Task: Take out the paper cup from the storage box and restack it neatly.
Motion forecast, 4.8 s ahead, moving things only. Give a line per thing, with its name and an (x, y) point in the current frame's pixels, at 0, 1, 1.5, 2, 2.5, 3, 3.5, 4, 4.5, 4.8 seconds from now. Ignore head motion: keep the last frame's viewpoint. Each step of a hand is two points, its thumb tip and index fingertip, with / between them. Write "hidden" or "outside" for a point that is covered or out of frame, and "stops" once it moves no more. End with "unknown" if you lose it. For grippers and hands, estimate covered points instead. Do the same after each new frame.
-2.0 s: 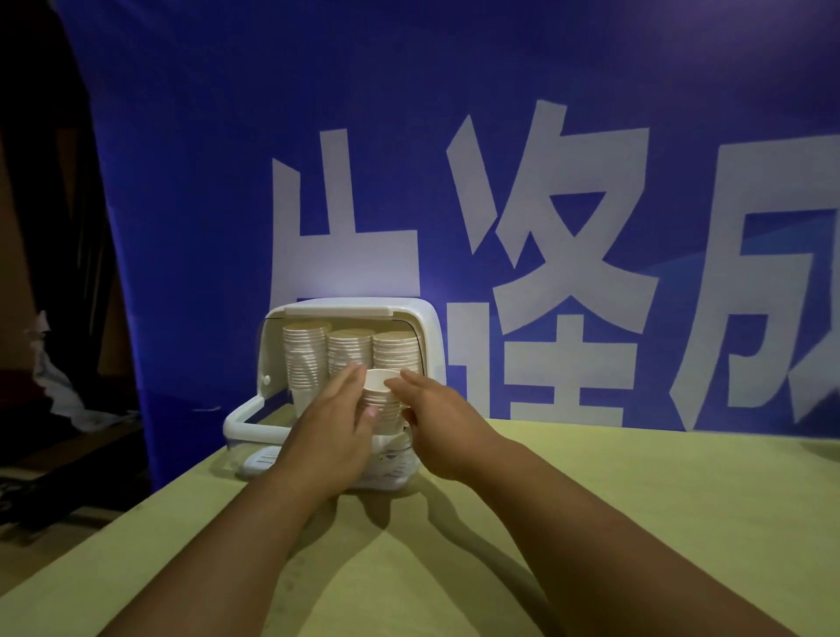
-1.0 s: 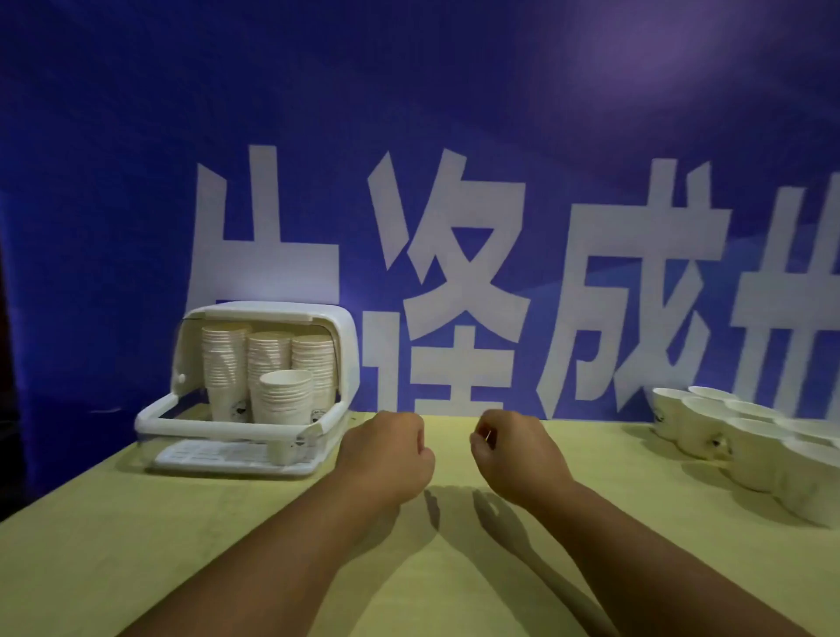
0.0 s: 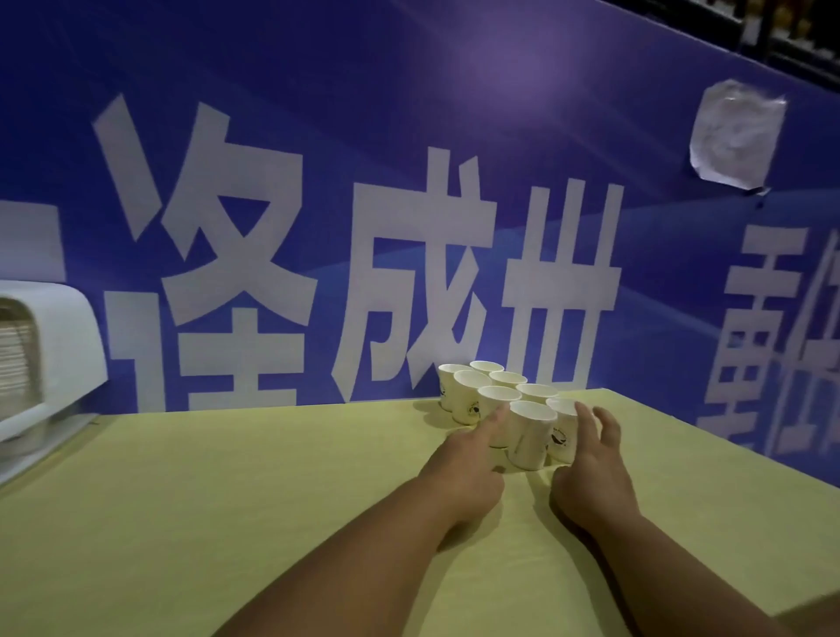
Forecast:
white paper cup with blue logo: (529, 435) (493, 437) (366, 422) (186, 393) outside outside hidden hidden hidden hidden
white paper cup with dark logo: (564, 427) (559, 428) (414, 407) (244, 388) (81, 347) outside outside outside hidden hidden
left hand: (494, 474)/(509, 394) (485, 429)/(482, 435) (350, 415)/(345, 419) (151, 391)/(141, 408) outside outside outside outside outside outside
right hand: (562, 476)/(575, 403) (554, 431)/(552, 431) (412, 403)/(417, 393) (239, 385)/(253, 376) (83, 346)/(100, 337) (6, 316)/(11, 305) outside outside outside outside

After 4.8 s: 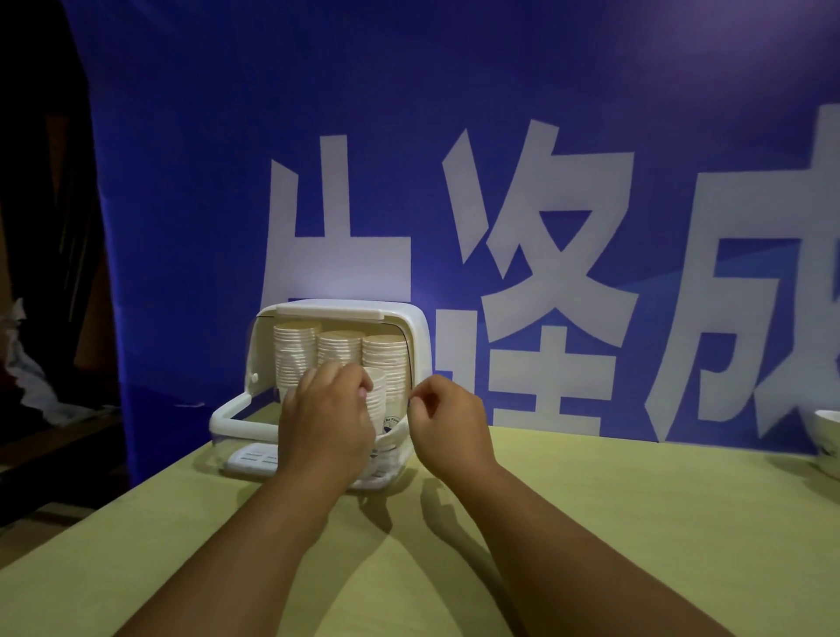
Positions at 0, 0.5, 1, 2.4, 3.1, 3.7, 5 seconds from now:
white paper cup with black emblem: outside outside outside outside (781, 480) (536, 414) (349, 359)
white HELLO paper cup: outside outside outside outside outside (599, 392) (407, 310)
left hand: (359, 386)/(366, 385) (481, 484)/(482, 480) (673, 495)/(684, 507) outside outside/(783, 457) (550, 420)/(525, 402) (340, 365)/(336, 364)
right hand: (410, 397)/(407, 394) (559, 437)/(557, 439) (839, 506)/(837, 505) outside outside (592, 405)/(600, 384) (416, 327)/(412, 316)

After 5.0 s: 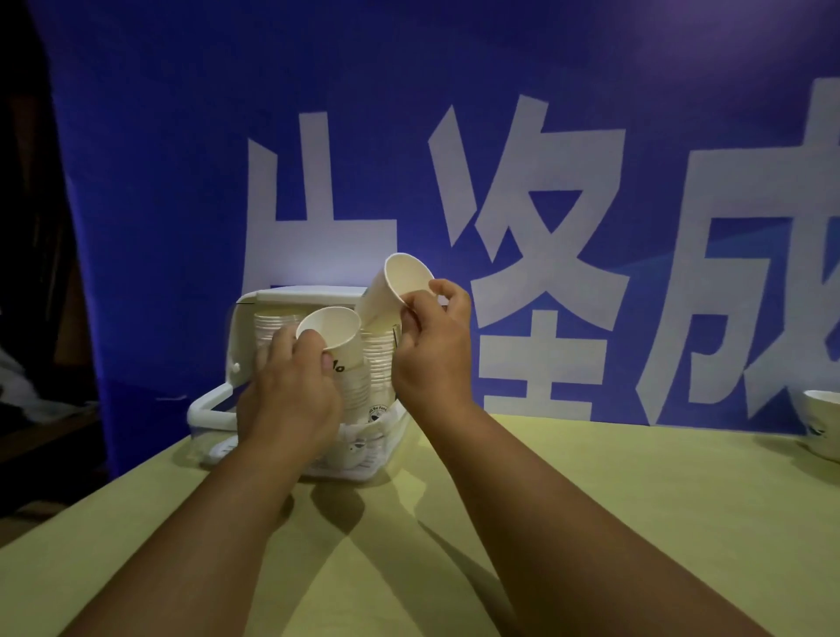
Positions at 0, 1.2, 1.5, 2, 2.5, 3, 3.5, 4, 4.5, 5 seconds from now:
white HELLO paper cup: (392, 293) (356, 361) hidden hidden hidden hidden hidden hidden hidden hidden
white paper cup with whale logo: outside outside outside outside outside outside outside outside (695, 454) (495, 426)
white HELLO paper cup: outside outside outside outside outside outside outside outside (770, 430) (543, 394)
left hand: (323, 351)/(319, 351) (363, 391)/(339, 328) (354, 384)/(329, 327) (431, 409)/(425, 418) (613, 455)/(611, 464) (810, 480)/(796, 436) outside outside (681, 424)/(680, 441) (474, 401)/(470, 417)
right hand: (403, 310)/(399, 299) (381, 399)/(357, 356) (373, 387)/(371, 334) (481, 404)/(481, 413) (690, 451)/(697, 457) outside outside outside (771, 416)/(767, 402) (543, 381)/(547, 367)

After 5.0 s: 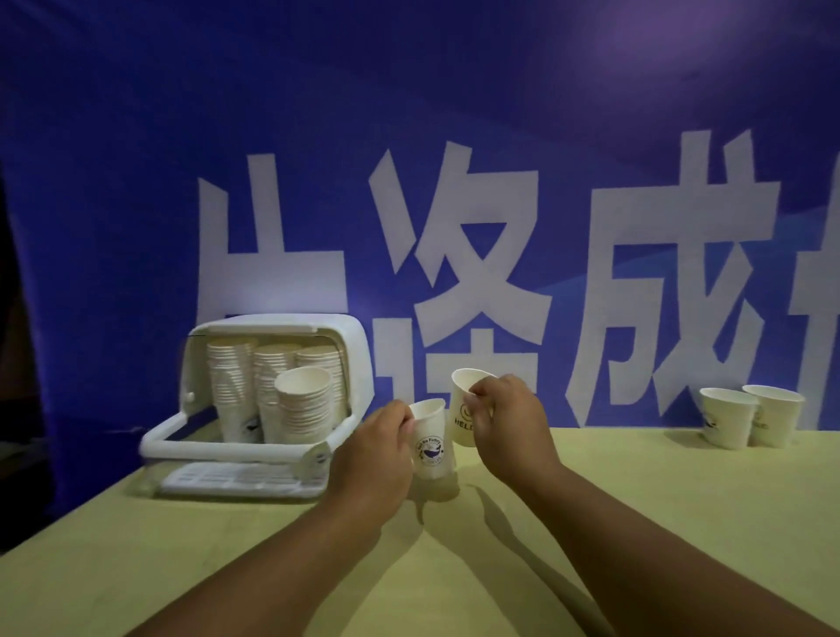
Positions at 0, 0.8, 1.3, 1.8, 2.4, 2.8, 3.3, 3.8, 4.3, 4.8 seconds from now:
white paper cup with whale logo: (430, 437) (290, 355) (311, 383) hidden hidden hidden hidden hidden hidden hidden
white HELLO paper cup: (470, 406) (357, 334) (333, 326) (307, 361) (290, 378) hidden hidden hidden hidden hidden
left hand: (409, 416)/(405, 431) (260, 362)/(263, 366) (307, 389)/(301, 381) (321, 400)/(269, 336) (295, 400)/(280, 354) (286, 389)/(277, 362) (457, 454)/(447, 463) (646, 465)/(640, 464) (716, 462)/(726, 384) (723, 426)/(709, 422)
right hand: (469, 395)/(474, 382) (362, 324)/(364, 318) (345, 328)/(341, 324) (329, 370)/(317, 355) (323, 423)/(300, 356) (331, 403)/(329, 375) (521, 432)/(526, 438) (728, 456)/(724, 453) (750, 460)/(793, 381) (779, 449)/(779, 429)

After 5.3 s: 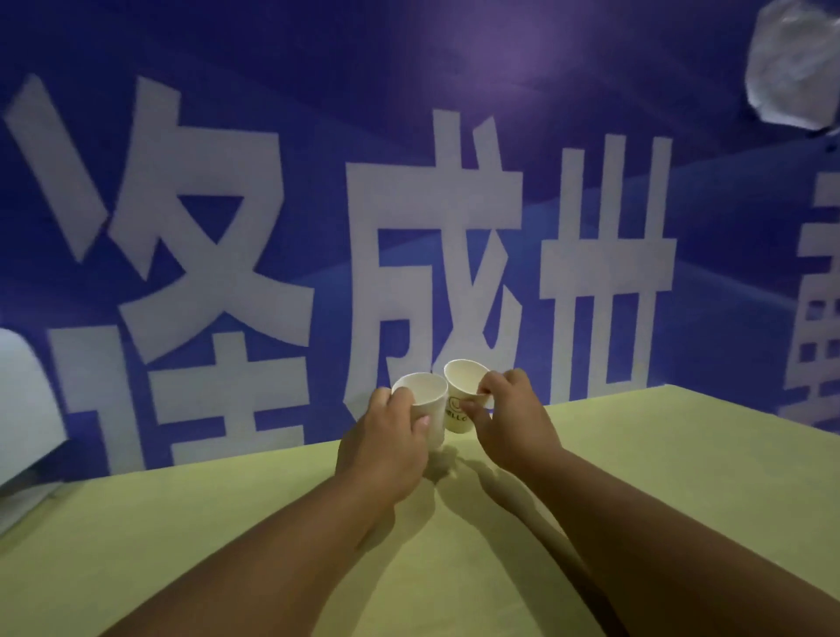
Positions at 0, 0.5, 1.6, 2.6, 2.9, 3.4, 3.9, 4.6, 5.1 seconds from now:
white printed paper cup: (423, 407) (204, 412) outside hidden hidden hidden hidden hidden hidden
white HELLO paper cup: (463, 394) (265, 408) outside outside outside outside hidden hidden hidden
left hand: (424, 405)/(411, 396) (201, 412)/(179, 405) outside outside outside outside outside outside outside
right hand: (464, 401)/(476, 385) (257, 405)/(279, 385) outside outside outside outside outside outside outside

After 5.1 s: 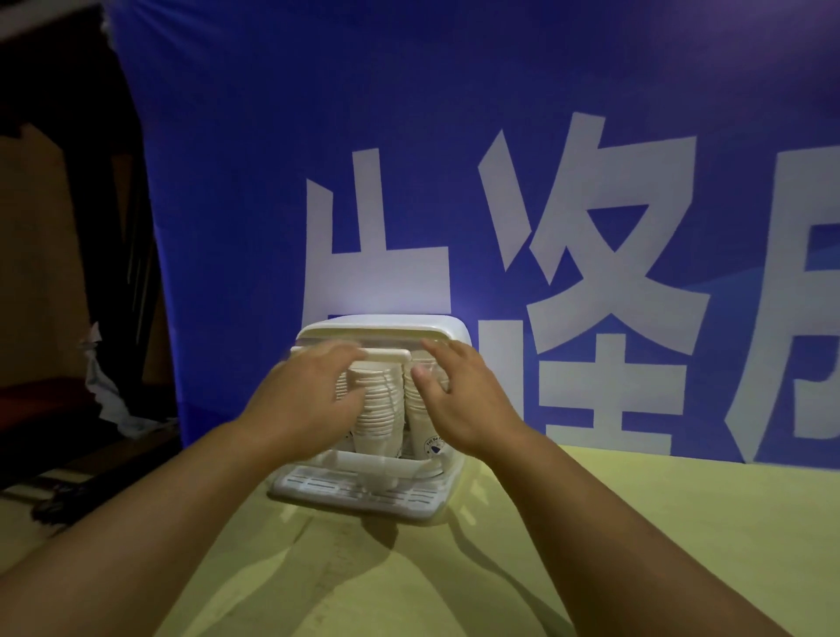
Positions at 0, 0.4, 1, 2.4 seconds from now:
clear storage box lid: (377, 352) (364, 347) (365, 364) (374, 323)
left hand: (359, 388)/(367, 351) (372, 375)/(360, 330) (371, 393)/(352, 368) (382, 403)/(371, 351)
right hand: (414, 363)/(419, 332) (400, 385)/(411, 340) (402, 379)/(400, 367) (398, 383)/(415, 353)

